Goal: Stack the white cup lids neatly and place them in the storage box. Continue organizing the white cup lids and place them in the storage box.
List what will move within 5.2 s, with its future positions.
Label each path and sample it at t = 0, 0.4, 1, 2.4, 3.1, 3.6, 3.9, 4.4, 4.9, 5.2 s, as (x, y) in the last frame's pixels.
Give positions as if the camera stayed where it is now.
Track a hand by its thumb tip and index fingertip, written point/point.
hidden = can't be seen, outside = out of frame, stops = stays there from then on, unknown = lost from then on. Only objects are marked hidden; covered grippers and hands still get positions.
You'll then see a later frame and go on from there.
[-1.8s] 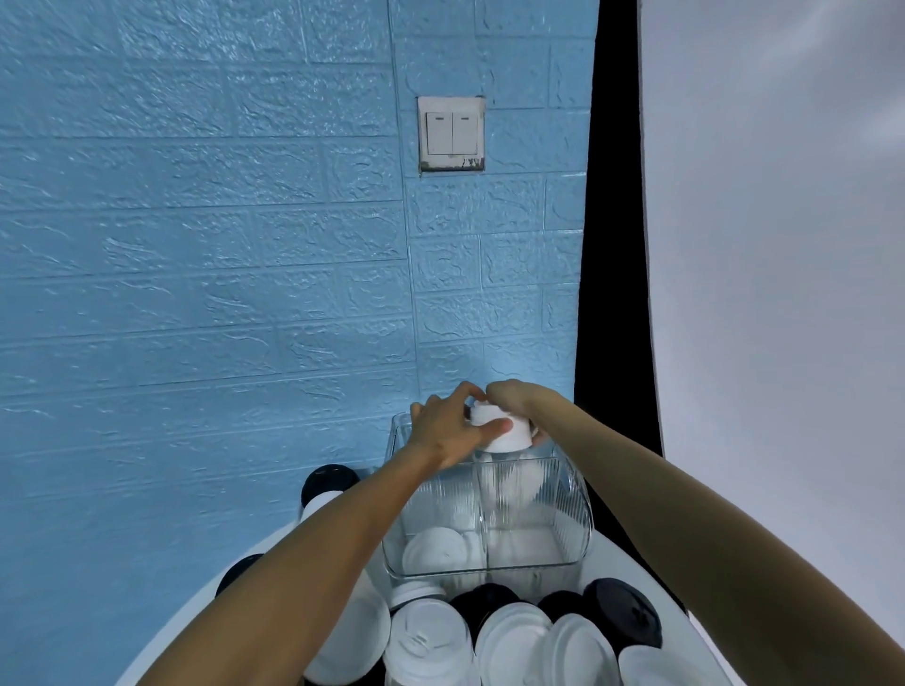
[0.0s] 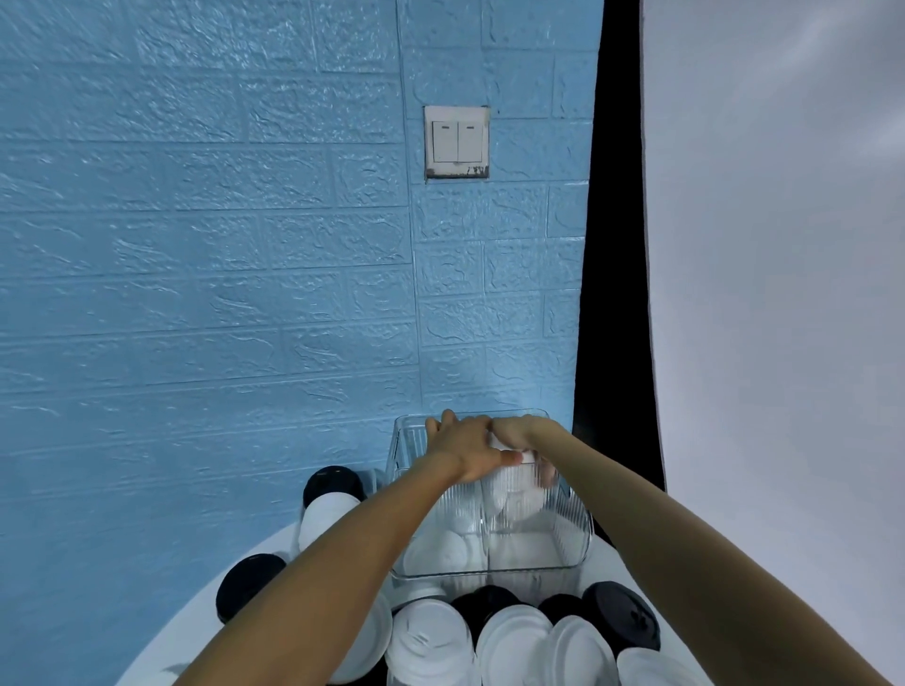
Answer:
tall stack of white cup lids: hidden hidden hidden (350, 474) outside outside outside outside outside outside
white cup lid: hidden hidden hidden outside outside (276, 654) outside outside hidden hidden
left hand: (524, 450)/(493, 436) (520, 445)/(493, 435) (501, 433)/(487, 421) (324, 438)/(343, 450) outside outside outside outside outside outside

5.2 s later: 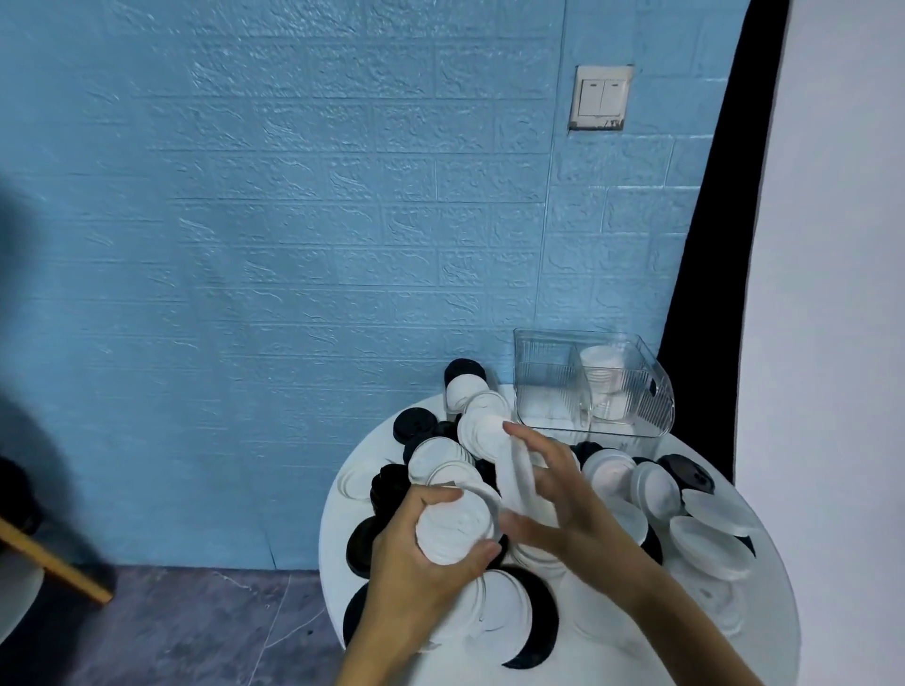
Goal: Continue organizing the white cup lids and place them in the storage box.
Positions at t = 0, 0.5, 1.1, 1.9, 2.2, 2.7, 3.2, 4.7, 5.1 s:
tall stack of white cup lids: (455, 526) (465, 499) (431, 502) (464, 513) (459, 506) (444, 507) (451, 510) (448, 488) (457, 490)
white cup lid: (516, 481) (466, 489) hidden hidden hidden hidden hidden hidden hidden
white cup lid: (535, 502) (539, 508) (544, 513) (524, 440) (462, 492) hidden hidden hidden hidden
white cup lid: hidden hidden hidden (551, 510) (551, 510) (538, 512) (556, 483) hidden hidden
small bunch of white cup lids: hidden hidden hidden (545, 551) (545, 551) (545, 551) (545, 551) (534, 540) (530, 539)
left hand: (499, 553)/(463, 504) (510, 537)/(451, 440) (488, 535)/(425, 463) (521, 553)/(466, 472) (513, 545)/(458, 448) (498, 541)/(450, 481) (505, 546)/(457, 480) (491, 510)/(439, 450) (495, 516)/(445, 447)
right hand: (495, 524)/(506, 431) (449, 530)/(488, 470) (524, 561)/(535, 459) (495, 477)/(530, 416) (446, 533)/(460, 480) (514, 561)/(509, 463) (513, 515)/(536, 438) (552, 576)/(516, 516) (524, 571)/(516, 520)

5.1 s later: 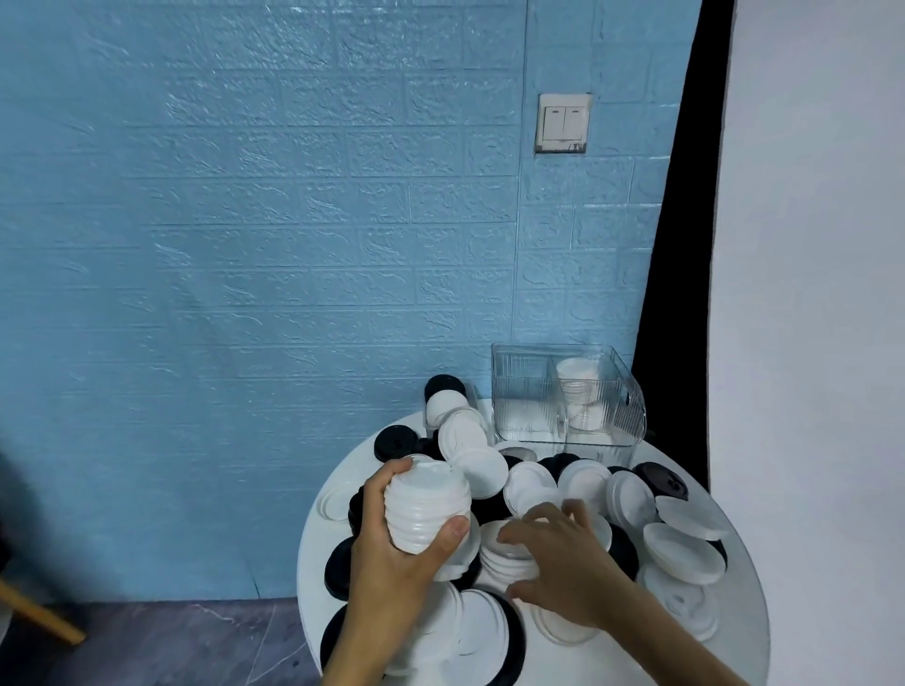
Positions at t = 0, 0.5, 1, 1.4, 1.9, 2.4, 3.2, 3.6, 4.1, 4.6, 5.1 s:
tall stack of white cup lids: (427, 506) (433, 506) (445, 513) (452, 521) (452, 507) (460, 511) (489, 508) (450, 523) (476, 518) (497, 524) (490, 517)
small bunch of white cup lids: (508, 553) (528, 495) (514, 481) (515, 461) (464, 471) hidden hidden hidden hidden hidden hidden
few nested white cup lids: (683, 553) (683, 553) (683, 553) (683, 553) (683, 553) (683, 553) (683, 553) (684, 550) (670, 509) (538, 466) (499, 487)
left hand: (464, 530)/(416, 464) (475, 530)/(426, 464) (487, 544)/(439, 474) (495, 559)/(451, 478) (492, 547)/(435, 455) (505, 558)/(442, 454) (552, 558)/(493, 455) (510, 569)/(457, 479) (528, 569)/(472, 475) (555, 574)/(478, 468) (547, 566)/(476, 462)
right hand: (502, 585)/(494, 534) (522, 503)/(535, 470) (522, 467)/(527, 452) (531, 443)/(502, 435) (462, 446)/(456, 460) (464, 455)/(448, 467) (484, 458)/(467, 485) (656, 582)/(663, 483) (654, 526)/(655, 499) (541, 460)/(522, 442) (500, 477)/(488, 470)

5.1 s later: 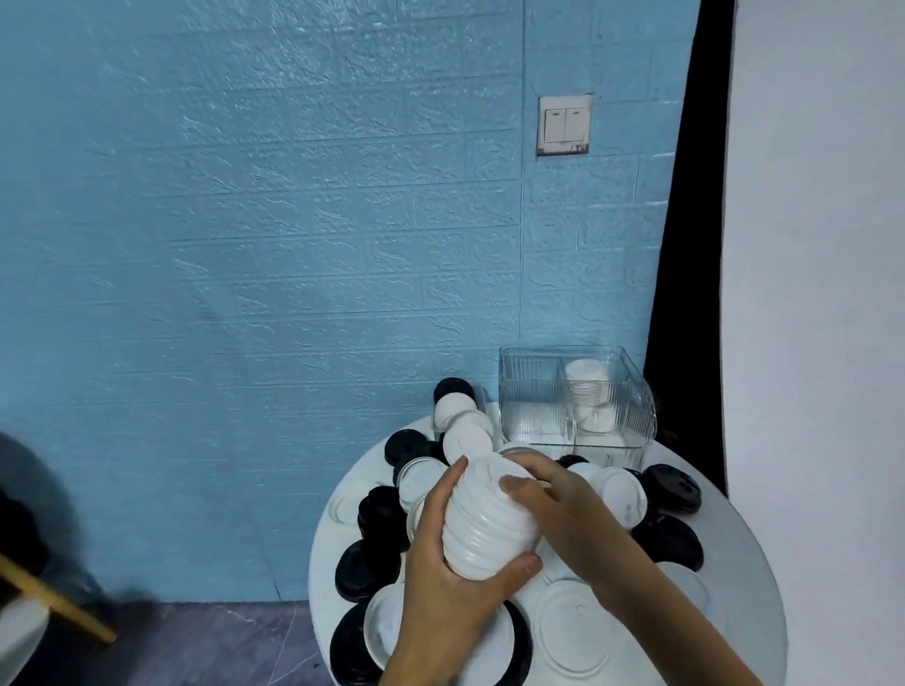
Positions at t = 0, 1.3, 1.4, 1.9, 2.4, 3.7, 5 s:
tall stack of white cup lids: (489, 519) (492, 502) (487, 501) (467, 521) (485, 534) (476, 545) (471, 533)
white cup lids nested with a black lid: (684, 590) (684, 590) (684, 590) (680, 601) (615, 496) (498, 490) (558, 532)
black cup lid: hidden hidden hidden hidden (593, 498) hidden (556, 564)
left hand: (546, 568)/(475, 465) (542, 533)/(482, 432) (535, 538)/(487, 456) (523, 554)/(465, 484) (529, 566)/(482, 497) (533, 563)/(467, 479) (518, 553)/(451, 467)
right hand: (500, 480)/(488, 473) (456, 505)/(463, 458) (453, 497)/(464, 448) (672, 671)/(661, 558) (619, 549)/(601, 464) (481, 532)/(488, 468) (533, 567)/(565, 503)

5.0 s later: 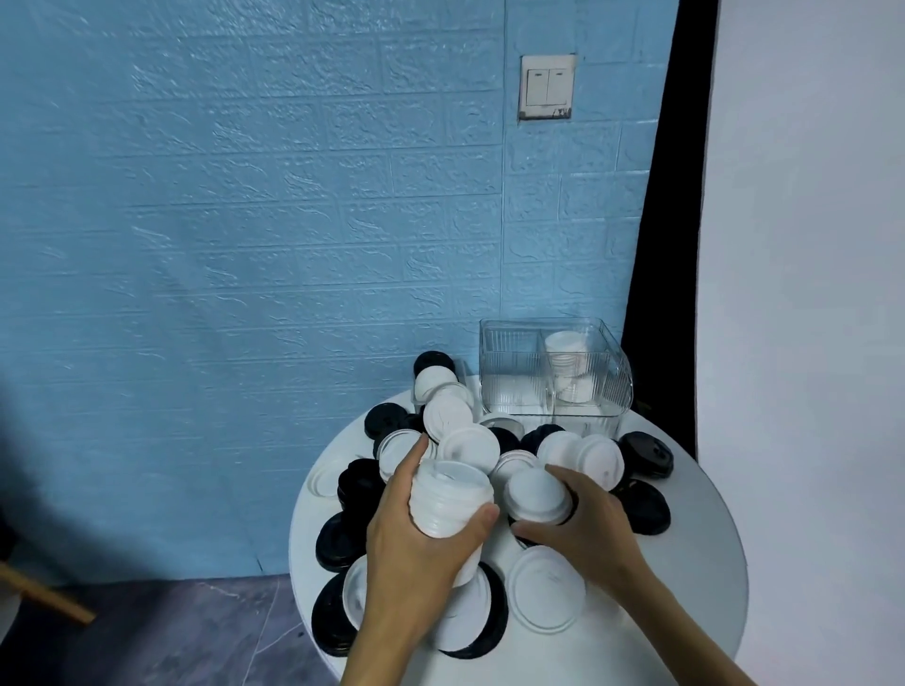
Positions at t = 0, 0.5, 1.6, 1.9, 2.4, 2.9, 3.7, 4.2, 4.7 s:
tall stack of white cup lids: (451, 501) (467, 492) (453, 491) (445, 488) (458, 492) (454, 498) (409, 496) (436, 502) (433, 499)
white cup lids nested with a black lid: (537, 498) (472, 476) hidden hidden hidden hidden hidden hidden hidden
small bunch of white cup lids: (597, 463) (597, 463) (561, 459) (579, 443) (473, 460) (455, 475) hidden hidden hidden
white cup lid: (512, 468) (512, 468) (512, 468) (512, 468) hidden hidden (513, 474) (515, 406) (438, 464)
left hand: (498, 518)/(431, 437) (516, 525)/(444, 430) (501, 515)/(445, 442) (493, 514)/(439, 441) (514, 534)/(456, 446) (501, 536)/(457, 440) (453, 515)/(398, 443) (485, 531)/(425, 448) (488, 536)/(391, 429)
right hand: (512, 532)/(544, 470) (451, 513)/(463, 452) (541, 488)/(559, 426) (544, 465)/(580, 408) (441, 510)/(448, 431) (413, 531)/(429, 445) (490, 502)/(510, 441) (499, 436)/(519, 381) (426, 506)/(425, 454)

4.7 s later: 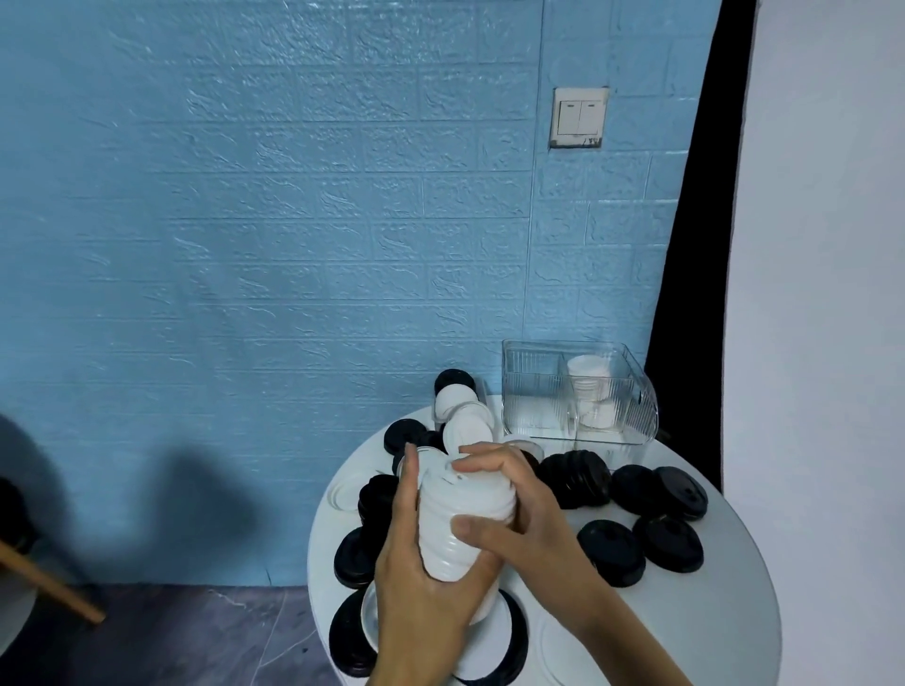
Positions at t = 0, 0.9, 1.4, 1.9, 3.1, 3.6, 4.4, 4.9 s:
tall stack of white cup lids: (462, 521) (468, 535) (469, 536) (461, 534) (460, 533) (492, 527) (526, 515) (580, 438)
white cup lid: (568, 655) (568, 655) (638, 589) (589, 647) outside (507, 480) (547, 475) hidden
left hand: (517, 562)/(423, 448) (511, 558)/(444, 464) (514, 561)/(445, 465) (504, 564)/(437, 465) (507, 564)/(436, 465) (545, 576)/(478, 471) (579, 590)/(500, 458) (629, 487)/(562, 374)
right hand: (456, 527)/(454, 474) (570, 655)/(606, 573) (632, 580)/(631, 572) outside/(563, 618) outside (493, 522)/(492, 460) (541, 485)/(510, 449) (585, 408)/(552, 420)

